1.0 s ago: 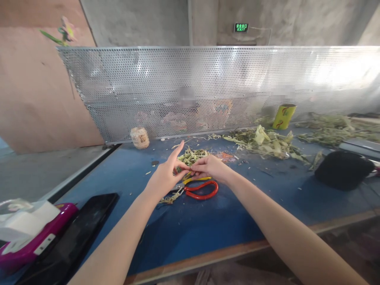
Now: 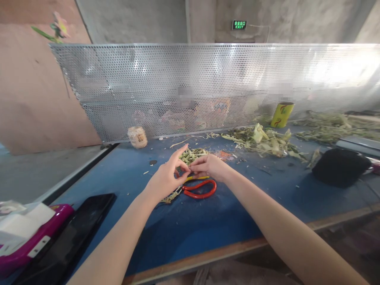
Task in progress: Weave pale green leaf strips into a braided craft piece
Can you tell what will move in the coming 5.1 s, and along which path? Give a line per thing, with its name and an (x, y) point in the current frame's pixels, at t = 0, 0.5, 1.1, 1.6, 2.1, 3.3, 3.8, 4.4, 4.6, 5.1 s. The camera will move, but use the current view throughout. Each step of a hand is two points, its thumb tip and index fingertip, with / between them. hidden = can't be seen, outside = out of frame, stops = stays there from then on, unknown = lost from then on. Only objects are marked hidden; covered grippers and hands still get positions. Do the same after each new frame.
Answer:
left hand: (187, 173)/(187, 145) (187, 168)/(177, 147) (185, 164)/(183, 153) (188, 168)/(181, 154) (188, 169)/(180, 154) (188, 167)/(181, 155) (187, 168)/(182, 158) (181, 167)/(181, 159) stops
right hand: (188, 169)/(189, 169) (188, 168)/(188, 167) (190, 165)/(187, 165) (191, 165)/(186, 168) (191, 165)/(186, 168) (190, 165)/(186, 167) (189, 164)/(187, 166) (188, 166)/(191, 168) (190, 165)/(192, 167) (191, 163)/(195, 164)

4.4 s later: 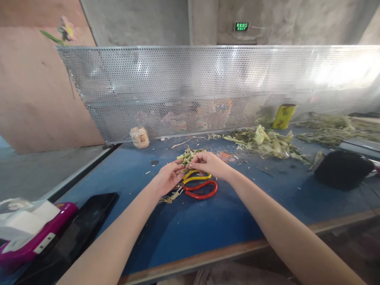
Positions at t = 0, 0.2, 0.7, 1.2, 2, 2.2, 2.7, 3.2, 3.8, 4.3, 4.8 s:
left hand: (183, 167)/(183, 160) (186, 165)/(185, 158) (185, 165)/(184, 158) (188, 172)/(191, 163) (184, 167)/(188, 157) (184, 167)/(190, 158) (188, 166)/(184, 151) (190, 169)/(185, 153) (192, 170)/(186, 154) (196, 166)/(192, 154) (192, 167)/(187, 154)
right hand: (190, 166)/(193, 168) (191, 165)/(194, 167) (193, 163)/(196, 164) (194, 168)/(197, 169) (193, 170)/(191, 169) (192, 171)/(191, 172) (191, 169)/(192, 171) (191, 167)/(192, 168) (194, 171)/(194, 168) (201, 167)/(192, 165) (199, 165)/(190, 164)

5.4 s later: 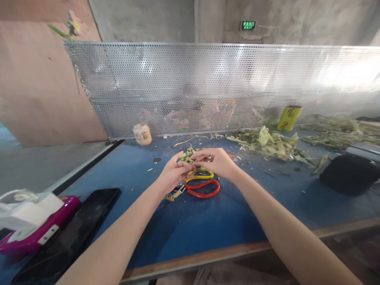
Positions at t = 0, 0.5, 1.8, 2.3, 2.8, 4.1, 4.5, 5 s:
pale green braided leaf piece: (195, 164) (197, 163) (193, 161) (194, 160) (191, 163) (188, 161) (181, 166) (180, 169)
left hand: (193, 167)/(184, 152) (185, 165)/(177, 159) (190, 164)/(180, 144) (195, 168)/(182, 140) (192, 164)/(187, 155) (185, 168)/(186, 145) (177, 171)/(175, 143) (176, 171)/(173, 144)
right hand: (200, 163)/(192, 160) (202, 159)/(196, 152) (197, 161)/(196, 160) (197, 158)/(197, 156) (194, 160)/(193, 160) (191, 162)/(186, 159) (186, 168)/(183, 164) (184, 171)/(183, 166)

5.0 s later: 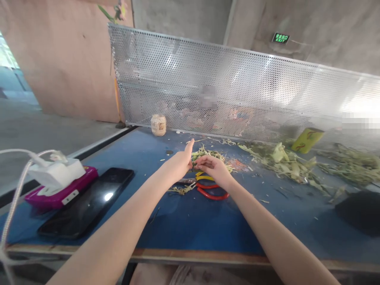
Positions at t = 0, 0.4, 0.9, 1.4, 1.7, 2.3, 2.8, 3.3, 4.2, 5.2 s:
pale green braided leaf piece: (195, 165) (195, 169) (197, 168) (200, 166) stops
left hand: (190, 166)/(192, 140) (195, 173)/(194, 145) (196, 171)/(201, 142) (197, 166)/(205, 138) (201, 165)/(206, 137) (201, 167)/(193, 148) (203, 168)/(190, 149) (205, 166)/(189, 148) (206, 167)/(186, 143) (202, 161)/(186, 142)
right hand: (199, 167)/(198, 163) (198, 172)/(198, 169) (199, 171)/(201, 164) (201, 170)/(202, 164) (201, 170)/(202, 164) (202, 166)/(203, 159) (202, 166)/(203, 158) (203, 165)/(204, 158) (204, 164)/(205, 153) (200, 168)/(197, 166)

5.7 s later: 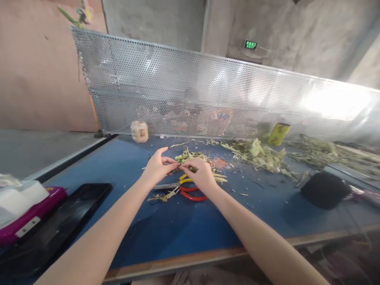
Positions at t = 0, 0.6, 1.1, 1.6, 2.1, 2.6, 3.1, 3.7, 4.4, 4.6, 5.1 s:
pale green braided leaf piece: (182, 166) (179, 168) (179, 167) (184, 166) (184, 171) (184, 169) (184, 170) (187, 168) (191, 173) (191, 174) (192, 179)
left hand: (181, 164)/(168, 147) (181, 164)/(172, 148) (180, 162)/(174, 148) (183, 165)/(180, 143) (185, 170)/(184, 149) (183, 167)/(180, 144) (185, 170)/(180, 150) (184, 167)/(176, 144) (184, 166)/(178, 151) (184, 166)/(185, 160) (184, 167)/(185, 165)
right hand: (181, 168)/(179, 170) (180, 170)/(178, 169) (181, 170)/(180, 168) (183, 171)/(186, 158) (182, 177)/(182, 173) (184, 172)/(183, 169) (184, 169)/(183, 168) (185, 166)/(185, 165) (189, 164)/(185, 166) stops

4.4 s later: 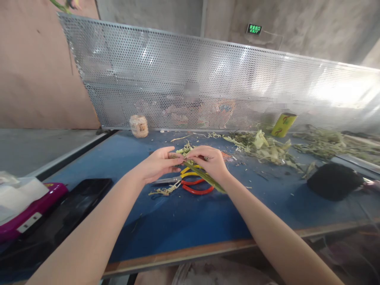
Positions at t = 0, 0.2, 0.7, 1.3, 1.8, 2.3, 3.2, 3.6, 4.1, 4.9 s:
pale green braided leaf piece: (192, 166) (193, 167) (194, 172) (193, 171) (189, 160) (188, 158) (187, 157) (187, 158) (186, 158) (182, 160)
left hand: (185, 160)/(179, 144) (185, 159)/(187, 154) (185, 161)/(186, 158) (185, 159)/(177, 144) (188, 157)/(166, 132) (187, 155)/(170, 133) (185, 155)/(170, 130) (184, 158)/(170, 130) (185, 157)/(170, 129) (179, 153)/(171, 141)

